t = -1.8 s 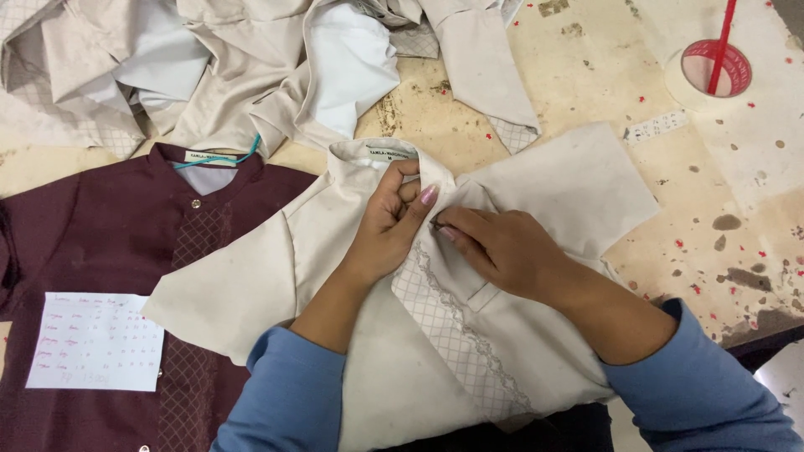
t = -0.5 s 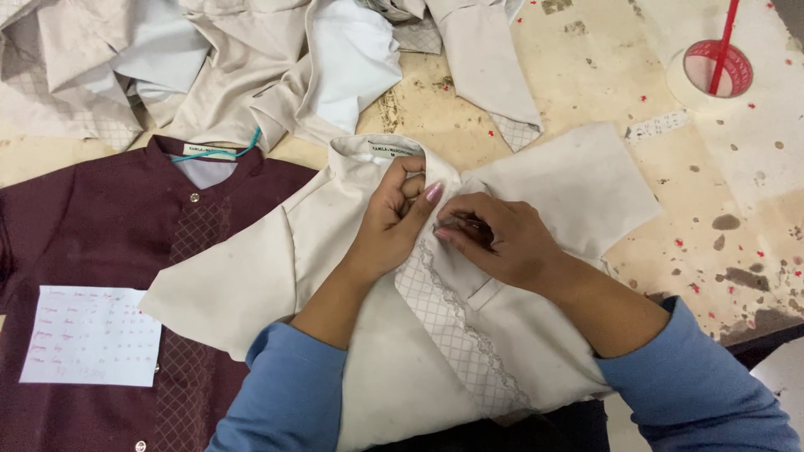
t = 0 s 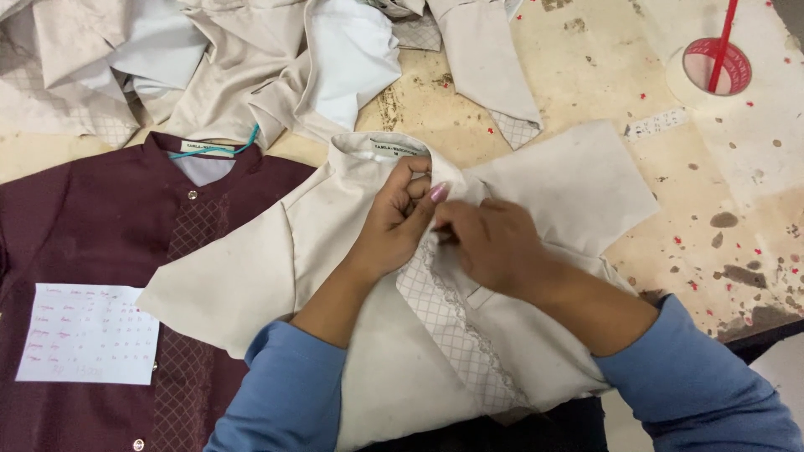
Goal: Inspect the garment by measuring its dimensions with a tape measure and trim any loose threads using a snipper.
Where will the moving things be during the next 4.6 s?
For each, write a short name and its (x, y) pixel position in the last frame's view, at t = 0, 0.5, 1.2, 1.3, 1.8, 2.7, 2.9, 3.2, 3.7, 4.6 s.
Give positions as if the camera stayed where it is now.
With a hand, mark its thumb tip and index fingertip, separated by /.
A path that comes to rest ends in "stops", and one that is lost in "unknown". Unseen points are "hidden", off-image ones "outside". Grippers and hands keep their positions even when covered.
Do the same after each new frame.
dark red thread snipper: (471, 224) (481, 226) (448, 229) (447, 230) (446, 228) (502, 194) (517, 185) (482, 226) (573, 189) (689, 141)
left hand: (437, 190)/(440, 173) (439, 189)/(443, 172) (439, 187)/(443, 170) (438, 187)/(442, 171) (438, 188)/(442, 172) (440, 192)/(445, 177) (436, 191)/(441, 177) (439, 191)/(444, 176) (443, 193)/(447, 178) (420, 175)/(424, 146)
right hand: (453, 226)/(438, 212) (455, 223)/(452, 212) (455, 229)/(453, 233) (457, 230)/(452, 234) (454, 232)/(453, 235) (444, 248)/(434, 234) (495, 178)/(495, 174) (454, 224)/(454, 211) (456, 221)/(453, 216) (694, 152)/(699, 120)

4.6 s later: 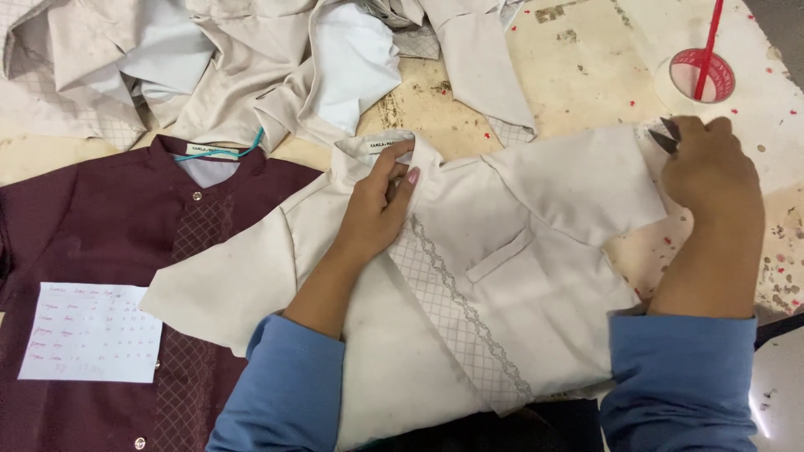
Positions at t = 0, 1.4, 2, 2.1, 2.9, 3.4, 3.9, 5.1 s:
cream short-sleeved shirt with embroidered placket: (433, 289) (440, 294) (422, 301) (421, 301) (430, 315) (444, 316) (438, 317) (434, 328)
dark red thread snipper: (670, 142) (710, 194) stops
left hand: (413, 174)/(417, 146) (300, 151)/(305, 120) (251, 238)/(240, 226) (253, 240)/(240, 228) (409, 262)/(419, 214) (400, 257)/(376, 195) (407, 264)/(376, 197) (416, 264)/(412, 260)
right hand: (676, 153)/(681, 123) (521, 165)/(495, 140) (494, 159)/(494, 141) (495, 155)/(496, 138) (435, 215)/(431, 206) (453, 433)/(437, 364) (417, 252)/(405, 245) (416, 238)/(417, 240)

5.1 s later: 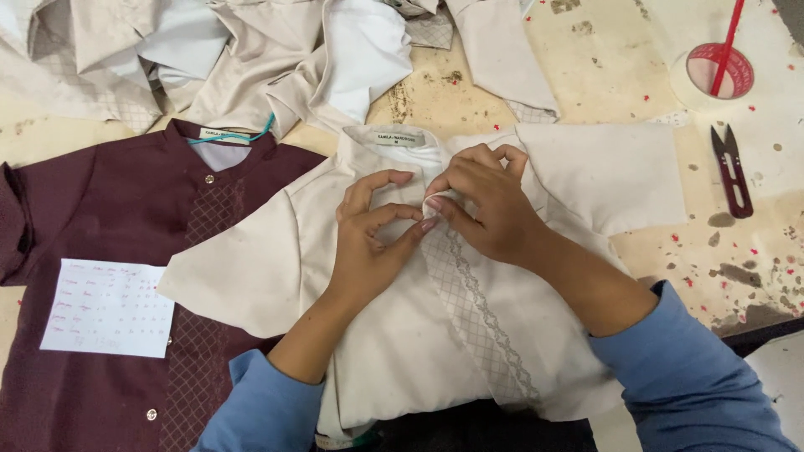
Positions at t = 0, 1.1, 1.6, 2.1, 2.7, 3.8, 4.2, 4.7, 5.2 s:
left hand: (430, 224)/(426, 219) (428, 214)/(428, 214) (420, 220)/(425, 211) (423, 216)/(425, 212) (436, 224)/(426, 226) (423, 213)/(408, 163) (399, 196)/(389, 158) (346, 183)/(347, 152) (297, 202)/(293, 206)
right hand: (431, 198)/(432, 200) (429, 198)/(431, 203) (431, 195)/(431, 201) (427, 195)/(427, 201) (424, 202)/(426, 210) (433, 178)/(426, 166) (426, 209)/(420, 209) (485, 144)/(481, 148) (502, 152)/(500, 130)

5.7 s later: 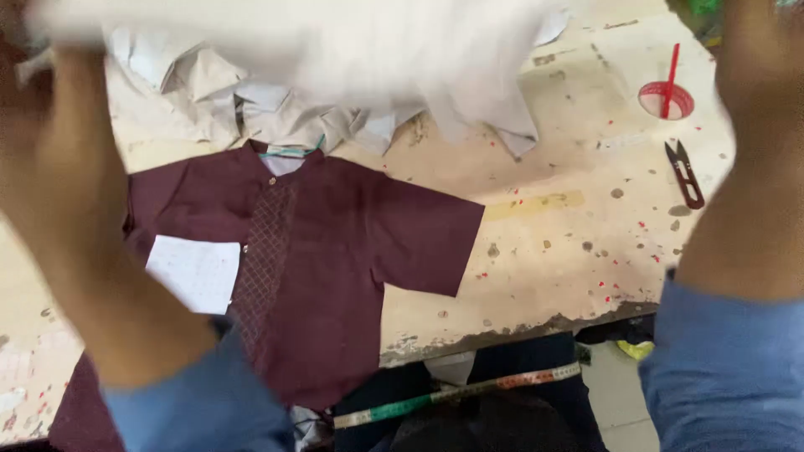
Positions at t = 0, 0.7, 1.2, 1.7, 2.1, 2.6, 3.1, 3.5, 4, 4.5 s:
cream short-sleeved shirt with embroidered placket: (377, 44) (461, 219) (461, 217) (459, 221) (465, 220) (465, 226) (467, 222) (480, 220) (522, 218) (531, 222)
left hand: (98, 43)/(81, 12) (439, 314)/(425, 265) (447, 314)/(433, 266) (444, 310)/(426, 260) (280, 268)/(256, 252) (310, 270)/(268, 238) (319, 310)/(297, 330) (436, 293)/(433, 301) (512, 354)/(547, 305) (487, 354)/(476, 326)

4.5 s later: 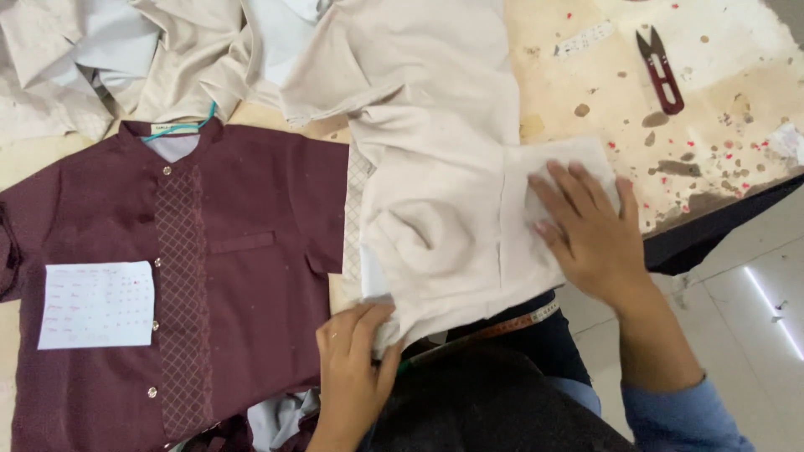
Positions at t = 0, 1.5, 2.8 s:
cream short-sleeved shirt with embroidered placket: (440, 169) (421, 142) (426, 149)
left hand: (406, 335)/(388, 309) (385, 294)/(397, 251) (394, 285)/(393, 244)
right hand: (538, 227)/(534, 179) (446, 181)/(452, 177) (415, 259)/(394, 271)

